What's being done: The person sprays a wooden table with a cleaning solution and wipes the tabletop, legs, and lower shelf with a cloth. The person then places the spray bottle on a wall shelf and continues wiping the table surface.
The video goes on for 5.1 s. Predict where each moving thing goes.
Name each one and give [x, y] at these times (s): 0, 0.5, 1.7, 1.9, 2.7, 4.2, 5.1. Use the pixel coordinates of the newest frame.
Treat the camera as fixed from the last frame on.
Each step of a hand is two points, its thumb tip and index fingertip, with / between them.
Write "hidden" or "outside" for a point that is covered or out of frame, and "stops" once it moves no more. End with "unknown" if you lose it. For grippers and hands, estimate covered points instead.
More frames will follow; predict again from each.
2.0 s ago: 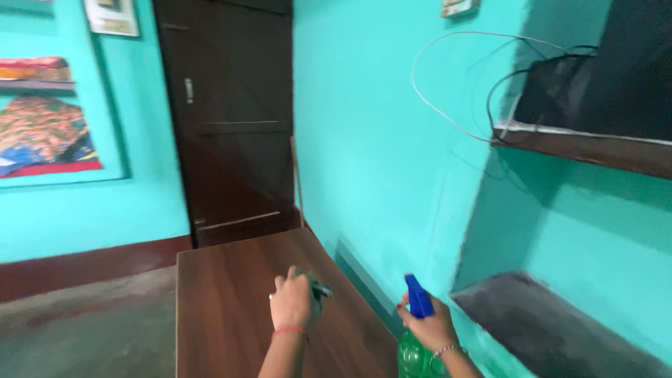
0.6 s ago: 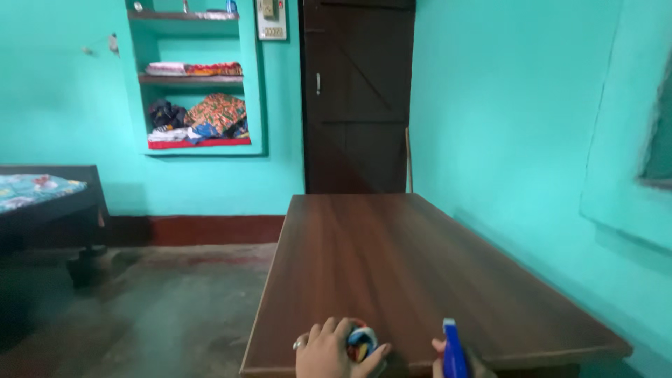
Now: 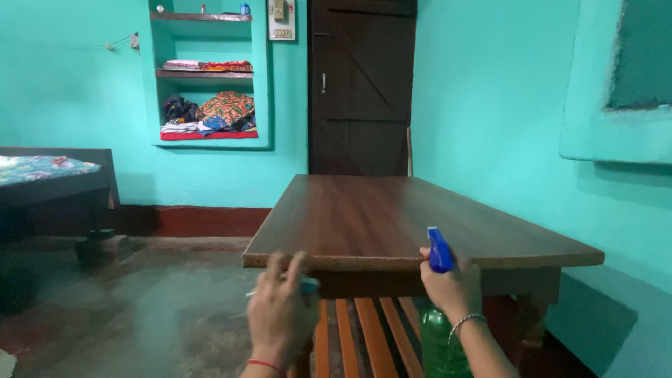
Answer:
green spray bottle with blue nozzle: [443, 315] [366, 329] [326, 343] [361, 344] [471, 349] [551, 376] outside
multicolored striped cloth: [308, 287] [265, 310] [273, 313] [285, 312] [343, 322] [374, 324] [423, 374]
left hand: [304, 290]/[298, 254] [267, 321]/[252, 254] [278, 322]/[260, 273] [288, 326]/[277, 281] [350, 334]/[345, 298] [383, 335]/[376, 299] outside/[430, 356]
right hand: [426, 259]/[423, 252] [355, 270]/[356, 279] [307, 287]/[311, 295] [342, 287]/[343, 294] [453, 283]/[453, 286] [538, 307]/[537, 313] outside

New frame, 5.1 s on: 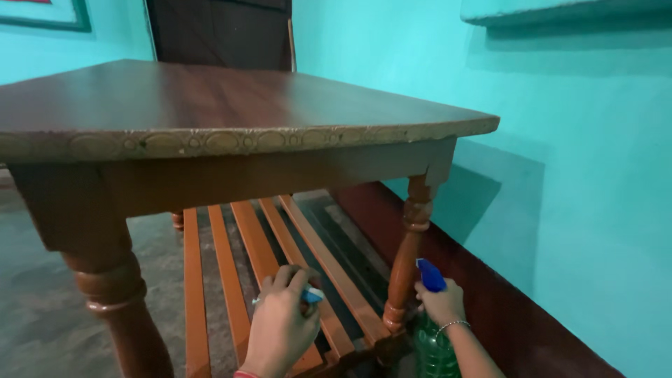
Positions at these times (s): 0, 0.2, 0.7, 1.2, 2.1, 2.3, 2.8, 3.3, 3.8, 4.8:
green spray bottle with blue nozzle: [433, 334] [434, 342] [416, 363] [385, 369] [302, 373] outside outside outside outside [181, 302]
multicolored striped cloth: [311, 297] [314, 303] [302, 312] [247, 344] outside outside outside outside [86, 368] outside
left hand: [311, 308]/[319, 274] [311, 314]/[320, 278] [297, 322]/[305, 292] [238, 353]/[249, 326] outside outside outside outside outside/[83, 355] [13, 284]/outside
right hand: [417, 285]/[420, 292] [414, 299]/[415, 300] [385, 341]/[389, 338] [348, 344]/[355, 344] [273, 371]/[279, 368] outside outside outside outside [146, 225]/[149, 223]

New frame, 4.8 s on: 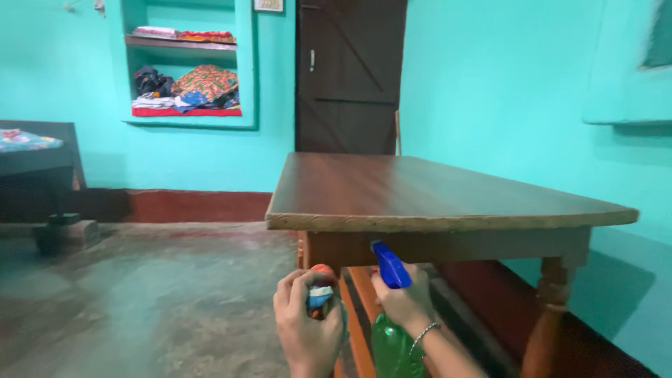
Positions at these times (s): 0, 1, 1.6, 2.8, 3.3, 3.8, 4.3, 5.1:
green spray bottle with blue nozzle: [395, 328] [557, 326] outside hidden hidden hidden hidden hidden
multicolored striped cloth: [320, 294] [398, 307] [668, 255] outside hidden hidden outside [431, 230]
left hand: [333, 297]/[324, 277] [396, 312]/[407, 290] outside/[640, 231] unknown
right hand: [375, 273]/[373, 272] [533, 259]/[530, 261] outside unknown

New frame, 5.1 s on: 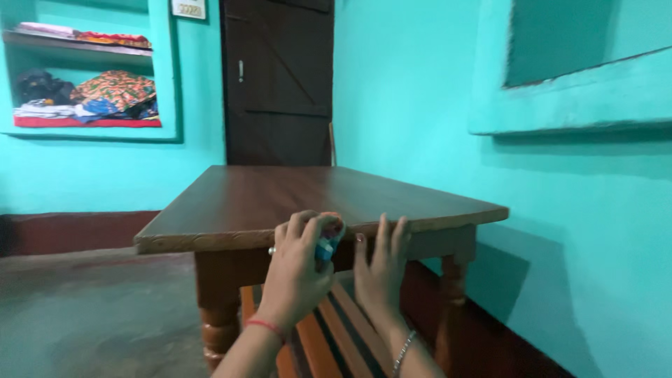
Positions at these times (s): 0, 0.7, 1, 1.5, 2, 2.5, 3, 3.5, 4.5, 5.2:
multicolored striped cloth: [328, 242] [322, 292] [308, 271] [183, 239] [190, 255] [181, 244] [190, 257] [229, 256] [169, 255] [253, 256]
left hand: [326, 262]/[334, 221] [272, 273]/[251, 242] [213, 263]/[196, 225] [142, 263]/[113, 233] [115, 261]/[96, 235] [91, 260]/[109, 237] [116, 258]/[120, 234] [163, 281]/[140, 232] [135, 272]/[88, 228] [164, 295]/[155, 231]
right hand: [358, 238]/[387, 214] [312, 288]/[318, 273] [303, 268]/[314, 239] [164, 266]/[152, 234] [191, 265]/[164, 244] [176, 255]/[160, 231] [195, 262]/[169, 243] [242, 262]/[211, 244] [174, 260]/[144, 241] [258, 257]/[237, 244]

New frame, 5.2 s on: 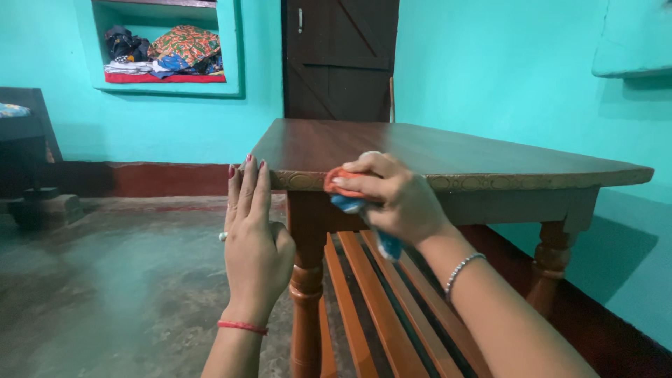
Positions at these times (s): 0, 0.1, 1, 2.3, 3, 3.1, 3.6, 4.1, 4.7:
multicolored striped cloth: [353, 197] [369, 199] [368, 202] [421, 206] [491, 204] [507, 206] [462, 208] [510, 193] [573, 185]
left hand: [268, 228]/[261, 163] [269, 227]/[261, 163] [279, 227]/[294, 170] [392, 184]/[388, 169] [391, 182]/[387, 168] [390, 183]/[385, 168] [397, 181]/[394, 176] [368, 186]/[371, 172] [396, 158]/[392, 160]
right hand: [357, 200]/[338, 183] [372, 202]/[355, 185] [368, 194]/[347, 183] [421, 201]/[398, 183] [488, 199]/[474, 189] [503, 198]/[490, 189] [448, 196]/[433, 194] [502, 205]/[494, 190] [558, 187]/[549, 164]

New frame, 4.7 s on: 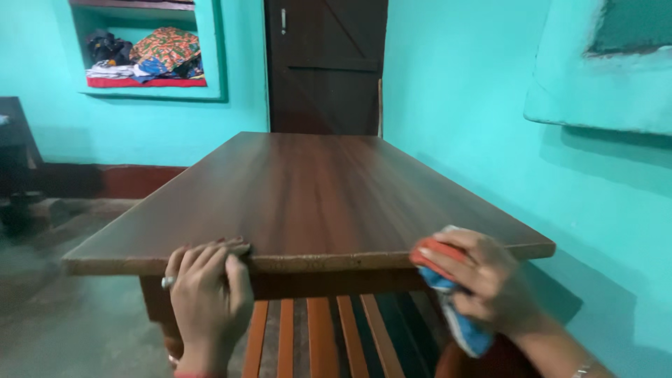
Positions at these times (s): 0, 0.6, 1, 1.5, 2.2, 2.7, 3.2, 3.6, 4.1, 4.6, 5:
multicolored striped cloth: [445, 281] [438, 284] [491, 280] [550, 274] [515, 304] [463, 289] [509, 308] [456, 325] [412, 321] [395, 322] [382, 294]
left hand: [231, 256]/[243, 249] [370, 253]/[365, 238] [370, 254]/[367, 241] [372, 253]/[368, 242] [373, 256]/[368, 245] [371, 254]/[367, 249] [368, 251]/[363, 248] [376, 255]/[370, 247] [406, 348]/[388, 316] [388, 321]/[390, 305] [384, 291]/[381, 283]
right hand: [436, 278]/[418, 257] [445, 282]/[423, 265] [497, 282]/[475, 264] [559, 273]/[546, 237] [523, 288]/[550, 271] [466, 298]/[473, 277] [503, 282]/[502, 266] [451, 287]/[442, 279] [431, 314]/[419, 303] [467, 329]/[435, 302] [415, 257]/[382, 246]

